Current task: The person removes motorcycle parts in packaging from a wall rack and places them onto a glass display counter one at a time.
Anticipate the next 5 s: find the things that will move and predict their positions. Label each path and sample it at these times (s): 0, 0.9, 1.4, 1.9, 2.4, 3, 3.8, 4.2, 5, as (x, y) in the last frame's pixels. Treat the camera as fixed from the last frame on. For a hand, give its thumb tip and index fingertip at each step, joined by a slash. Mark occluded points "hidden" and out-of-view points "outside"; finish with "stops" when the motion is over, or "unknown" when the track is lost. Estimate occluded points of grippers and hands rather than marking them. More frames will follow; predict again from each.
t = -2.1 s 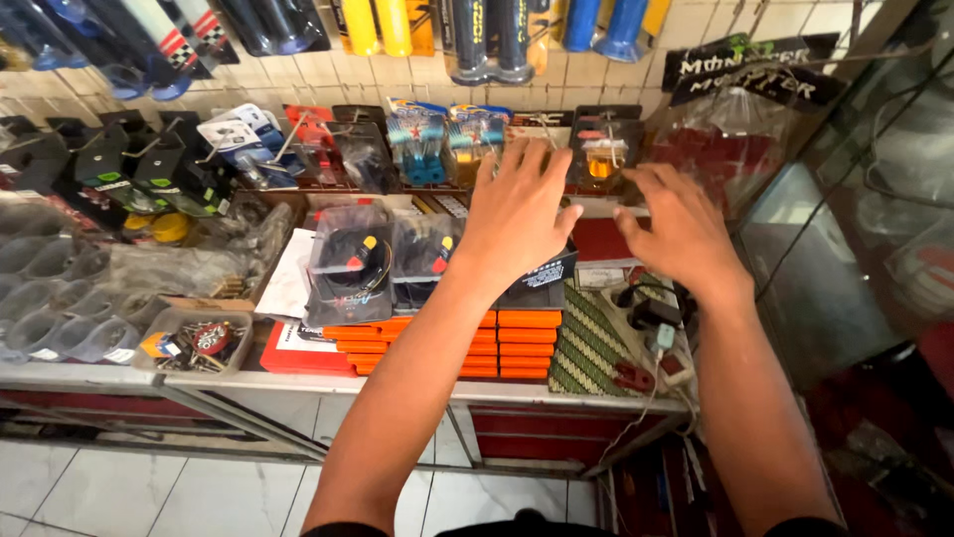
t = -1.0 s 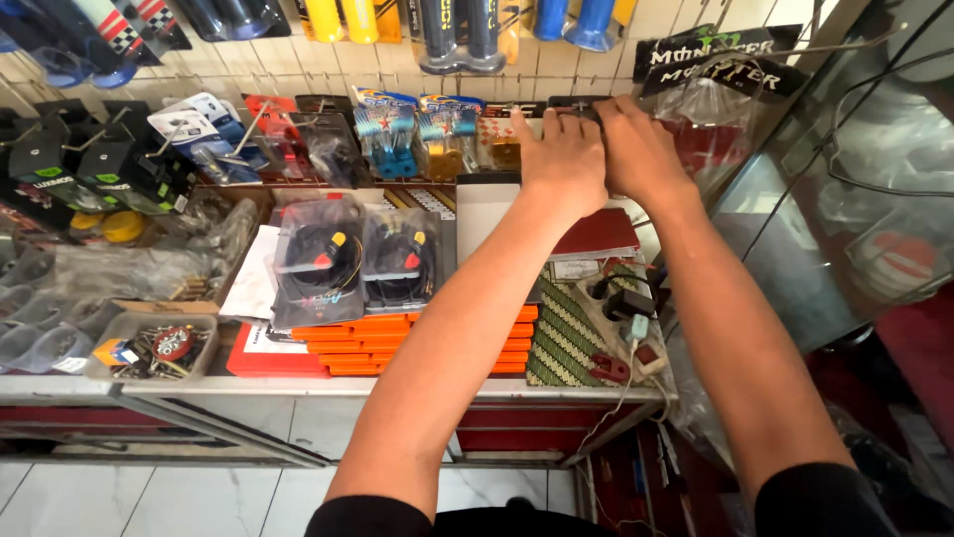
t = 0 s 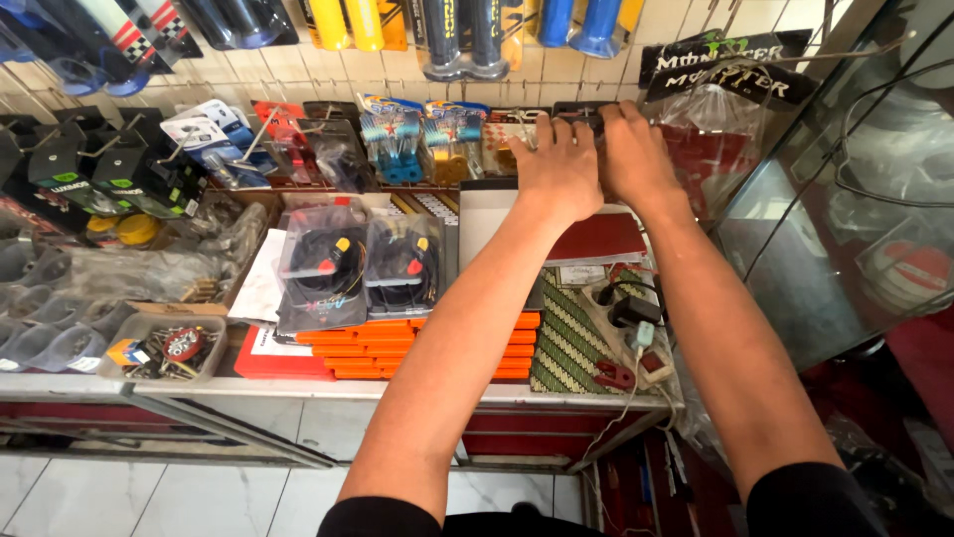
yellow brake pads in dark blister pack: (590, 128) (598, 150) (610, 192) (603, 184) (391, 330) outside outside outside outside
left hand: (592, 190)/(574, 122) (591, 187)/(570, 123) (625, 194)/(598, 103) (618, 207)/(596, 138) (410, 357)/(358, 313) outside outside outside unknown
right hand: (602, 145)/(606, 113) (614, 148)/(606, 145) (642, 146)/(637, 140) (649, 149)/(664, 115) (430, 342)/(428, 261) outside outside unknown

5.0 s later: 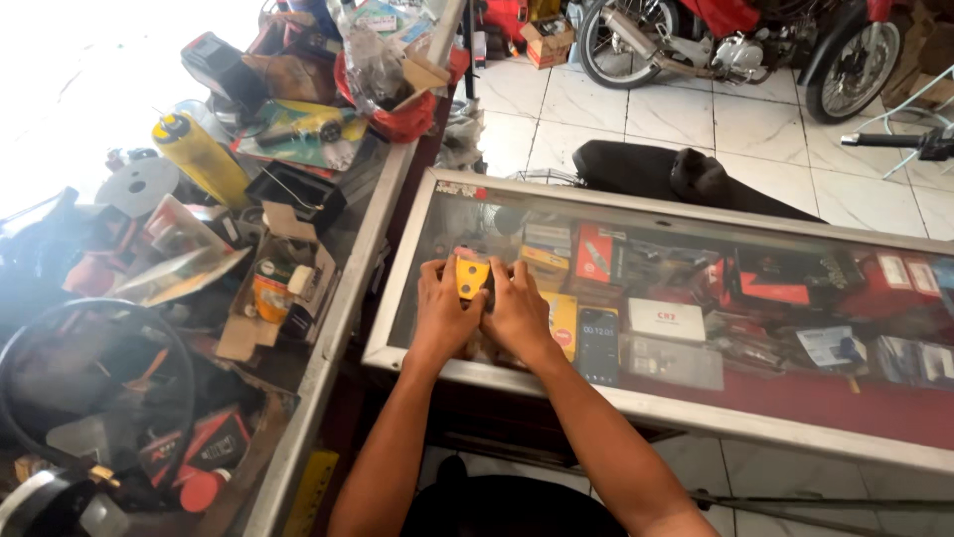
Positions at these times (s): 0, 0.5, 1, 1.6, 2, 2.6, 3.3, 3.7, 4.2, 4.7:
yellow brake pads in dark blister pack: (473, 279) (459, 226) (458, 201) (458, 195) (458, 197) (457, 198) (463, 201) (463, 201) hidden hidden
left hand: (484, 295)/(455, 253) (471, 241)/(442, 211) (470, 218)/(441, 181) (470, 210)/(442, 174) (470, 212)/(442, 176) (468, 210)/(440, 176) (610, 320)/(609, 275) outside outside outside
right hand: (480, 298)/(493, 261) (467, 244)/(480, 216) (470, 224)/(482, 184) (463, 219)/(484, 181) (466, 224)/(484, 189) (462, 223)/(482, 193) (607, 342)/(624, 299) outside outside outside

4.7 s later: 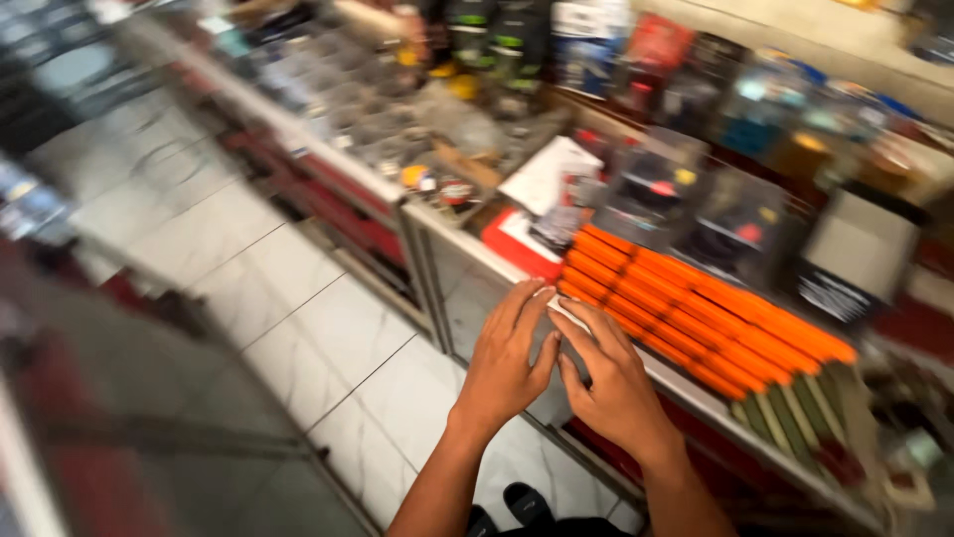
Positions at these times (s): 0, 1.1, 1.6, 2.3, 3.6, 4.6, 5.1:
yellow brake pads in dark blister pack: hidden outside outside outside outside (385, 379) outside
left hand: (555, 336)/(550, 290) outside outside outside outside (399, 390)/(373, 383) outside
right hand: (561, 357)/(550, 311) outside (939, 219)/outside outside (942, 338)/outside (410, 402)/(399, 324) outside/(264, 497)

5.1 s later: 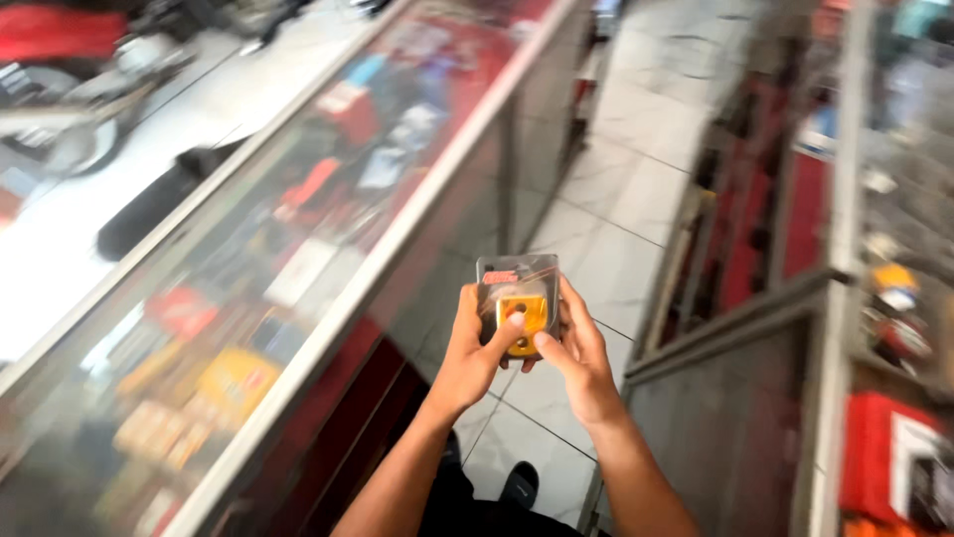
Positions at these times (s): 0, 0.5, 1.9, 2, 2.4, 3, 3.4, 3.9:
yellow brake pads in dark blister pack: (519, 307) (260, 360) outside outside outside outside outside hidden
left hand: (517, 316)/(505, 298) (272, 364)/(220, 337) outside outside outside outside (210, 343)/(167, 308) (520, 325)/(520, 281)
right hand: (541, 338)/(551, 275) (306, 374)/(302, 310) outside outside outside (26, 440)/outside (223, 341)/(214, 302) (532, 334)/(544, 296)

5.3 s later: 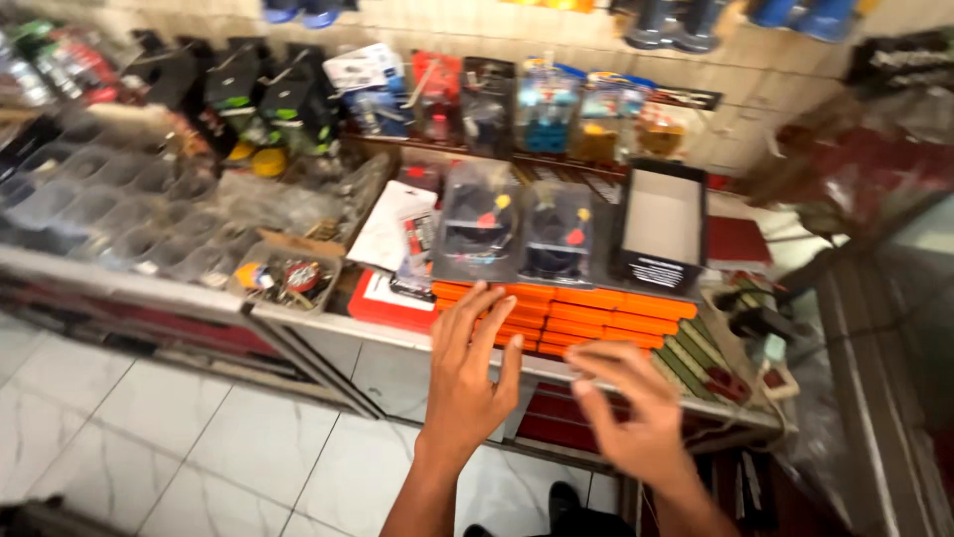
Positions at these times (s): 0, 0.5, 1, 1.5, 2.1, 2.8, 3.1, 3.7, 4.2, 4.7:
brake pads in cream and red checkered pack: (671, 125) (671, 125) (709, 119) (718, 137) (735, 170) (861, 250) (773, 334) (491, 398) outside outside
left hand: (513, 339)/(509, 301) (673, 246)/(681, 214) (751, 148)/(726, 147) (725, 136)/(723, 126) (734, 138)/(713, 133) (826, 319)/(819, 212) (742, 369)/(714, 305) (508, 419)/(469, 403) outside outside
right hand: (576, 382)/(572, 356) (753, 241)/(754, 226) (678, 150)/(712, 125) (690, 146)/(704, 139) (743, 180)/(753, 178) (895, 275)/(912, 282) (799, 348)/(815, 345) (524, 415)/(513, 355) outside outside

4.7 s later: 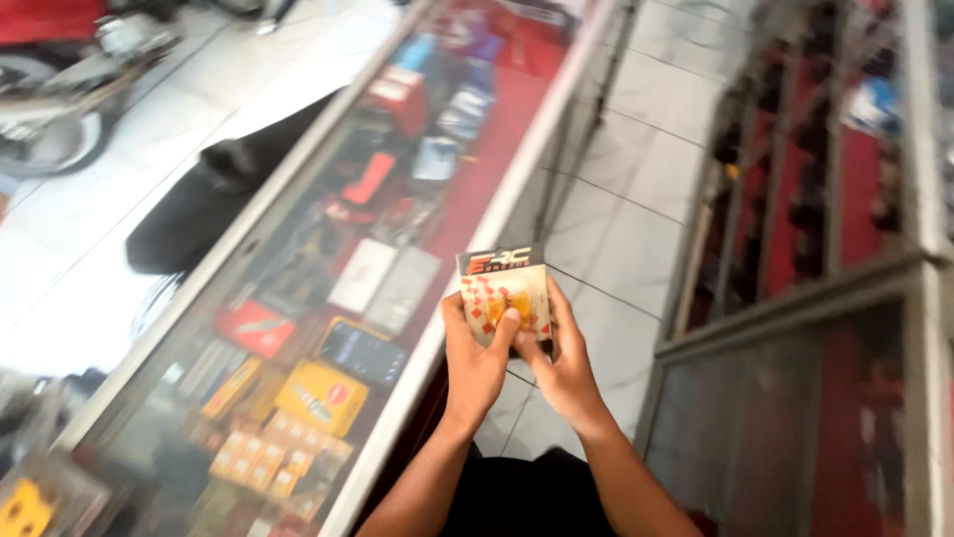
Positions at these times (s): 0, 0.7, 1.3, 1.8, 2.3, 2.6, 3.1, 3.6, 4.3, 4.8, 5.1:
brake pads in cream and red checkered pack: (505, 297) (310, 381) (198, 436) (118, 449) (118, 447) (121, 442) (126, 437) (126, 437) hidden hidden hidden
left hand: (511, 311)/(477, 293) (332, 391)/(262, 407) (174, 489)/(114, 529) (126, 500)/outside (121, 506)/outside (123, 514)/outside (164, 483)/(81, 509) (470, 344)/(443, 307) (850, 402)/(875, 360) outside outside
right hand: (518, 331)/(538, 275) (335, 401)/(307, 348) (239, 437)/(182, 402) (162, 457)/(90, 419) (165, 454)/(86, 415) (169, 450)/(90, 414) (230, 403)/(184, 368) (498, 345)/(487, 304) (875, 422)/(896, 377) outside outside

